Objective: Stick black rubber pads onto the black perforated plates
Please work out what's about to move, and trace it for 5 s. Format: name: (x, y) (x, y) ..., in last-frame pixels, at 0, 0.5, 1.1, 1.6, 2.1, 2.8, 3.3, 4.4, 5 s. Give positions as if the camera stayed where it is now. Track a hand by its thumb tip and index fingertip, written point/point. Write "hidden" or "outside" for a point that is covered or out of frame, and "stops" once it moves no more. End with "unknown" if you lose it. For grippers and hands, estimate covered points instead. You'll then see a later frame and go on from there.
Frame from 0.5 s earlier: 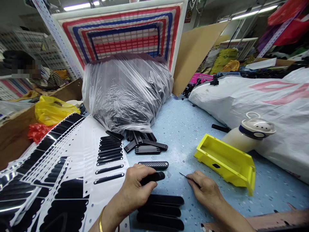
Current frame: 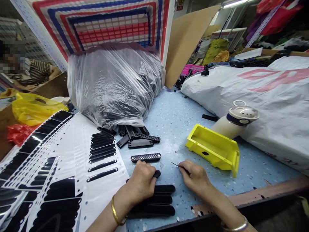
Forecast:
black plate with rubber pad: (151, 175) (149, 175) (150, 175) (152, 175) (152, 174) (149, 176) (143, 172) (142, 176) (143, 176)
thin metal pick tool: (177, 166) (169, 168) (169, 166) (163, 172) hidden hidden hidden hidden hidden
left hand: (153, 180)/(154, 181) (153, 181)/(153, 177) (156, 178)/(155, 177) (152, 178)/(154, 179) (153, 178)/(154, 178) (140, 182)/(143, 181) (140, 174)/(146, 167) (138, 174)/(145, 180) (139, 176)/(144, 185)
right hand: (181, 165)/(178, 170) (176, 170)/(167, 171) (172, 165)/(169, 169) (163, 173)/(160, 176) (159, 173)/(156, 179) (162, 177)/(155, 173) (149, 174)/(149, 176) (146, 177)/(146, 182) (146, 178)/(146, 182)

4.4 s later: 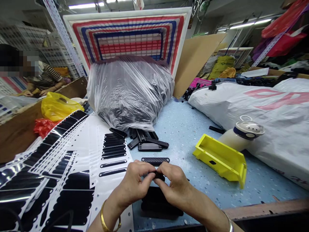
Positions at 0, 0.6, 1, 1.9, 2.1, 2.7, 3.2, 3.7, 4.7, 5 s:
black plate with rubber pad: (155, 175) (156, 175) (156, 175) (157, 176) (157, 177) (158, 179) (156, 175) (154, 179) (153, 180) (157, 184)
left hand: (153, 172)/(159, 178) (153, 174)/(158, 183) (154, 175)/(159, 185) (155, 174)/(161, 185) (154, 175)/(159, 187) (154, 177)/(159, 186) (142, 181)/(140, 165) (141, 186)/(145, 182) (140, 188)/(140, 180) (142, 190)/(143, 184)
right hand: (158, 177)/(159, 181) (158, 177)/(159, 181) (158, 177)/(159, 180) (158, 177)/(160, 182) (159, 179)/(160, 184) (160, 181)/(161, 185) (168, 172)/(169, 172) (164, 172)/(163, 163) (170, 161)/(168, 172) (163, 177)/(165, 186)

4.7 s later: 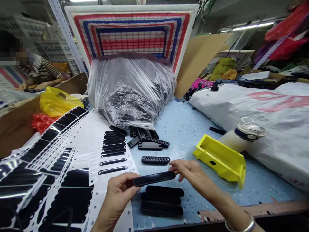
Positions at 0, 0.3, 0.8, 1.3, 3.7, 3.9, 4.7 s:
black plate with rubber pad: (154, 179) (158, 183) (161, 183) (160, 175) (161, 181) stops
white backing sheet with black pads: (111, 159) (111, 159) (111, 159) (111, 159) (108, 170) (108, 171) (102, 180)
left hand: (140, 186)/(141, 179) (143, 189)/(144, 183) (146, 189)/(147, 182) (149, 168)/(148, 172) unknown
right hand: (172, 160)/(169, 171) (165, 176)/(166, 185) (166, 176)/(165, 178) (169, 163)/(169, 180) (115, 221)/(110, 217) unknown

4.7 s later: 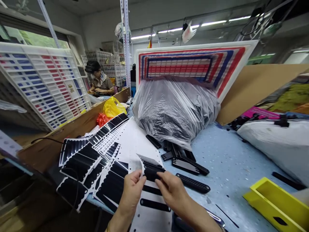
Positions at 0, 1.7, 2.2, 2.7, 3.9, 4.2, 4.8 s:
black rubber pad: (152, 174) (184, 181) (198, 187) (206, 188) (188, 188) stops
white backing sheet with black pads: (149, 179) (144, 157) stops
left hand: (149, 175)/(148, 180) (175, 166)/(172, 177) (187, 174)/(183, 182) (183, 180)/(179, 182) (177, 187)/(179, 183) stops

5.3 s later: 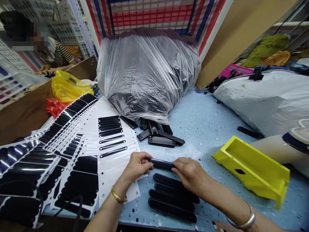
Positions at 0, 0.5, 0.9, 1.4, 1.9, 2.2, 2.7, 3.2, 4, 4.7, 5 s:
black perforated plate: (162, 166) (164, 166) (165, 166) (168, 166) (171, 165) (174, 164) (177, 163) (175, 164) (178, 170) (175, 174) (167, 174)
black rubber pad: (162, 164) (162, 164) (162, 164) (163, 164) (163, 164) (164, 164) (164, 165) (164, 165) (168, 166) (167, 165) (163, 164)
left hand: (154, 165)/(154, 160) (155, 158)/(153, 161) stops
right hand: (174, 167)/(174, 172) (174, 166)/(174, 172) (174, 167)/(173, 172) (173, 167)/(173, 172) (172, 167)/(168, 166) (173, 168)/(168, 166) (174, 168)/(168, 166) (173, 167)/(168, 166) (182, 158)/(176, 159) (183, 162)/(183, 171) (164, 159)/(171, 163)

